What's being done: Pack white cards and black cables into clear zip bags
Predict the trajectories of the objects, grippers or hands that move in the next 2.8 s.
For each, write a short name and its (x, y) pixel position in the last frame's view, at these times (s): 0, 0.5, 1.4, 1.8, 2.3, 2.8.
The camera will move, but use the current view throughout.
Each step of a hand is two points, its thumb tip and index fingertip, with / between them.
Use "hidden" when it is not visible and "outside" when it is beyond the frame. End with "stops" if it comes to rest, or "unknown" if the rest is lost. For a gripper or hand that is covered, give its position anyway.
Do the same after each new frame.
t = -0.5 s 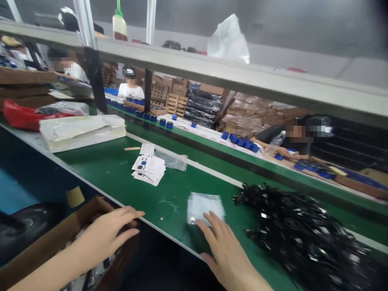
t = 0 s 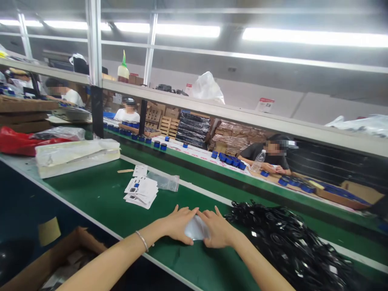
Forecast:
large crinkled clear zip bag with red seal line: (164, 180) (164, 180) (178, 181) (188, 189) (190, 202) (191, 204)
stack of small clear zip bags: (197, 229) (197, 223) (201, 214) stops
left hand: (194, 232)/(199, 218) (191, 241)/(190, 209) (175, 181)/(178, 187) (182, 187)/(183, 186) (193, 203)/(193, 200) (194, 204)/(194, 201)
right hand: (207, 243)/(195, 211) (197, 207)/(193, 209) (189, 181)/(190, 186) (212, 196)/(211, 195) (203, 205)/(199, 205) (205, 205)/(203, 206)

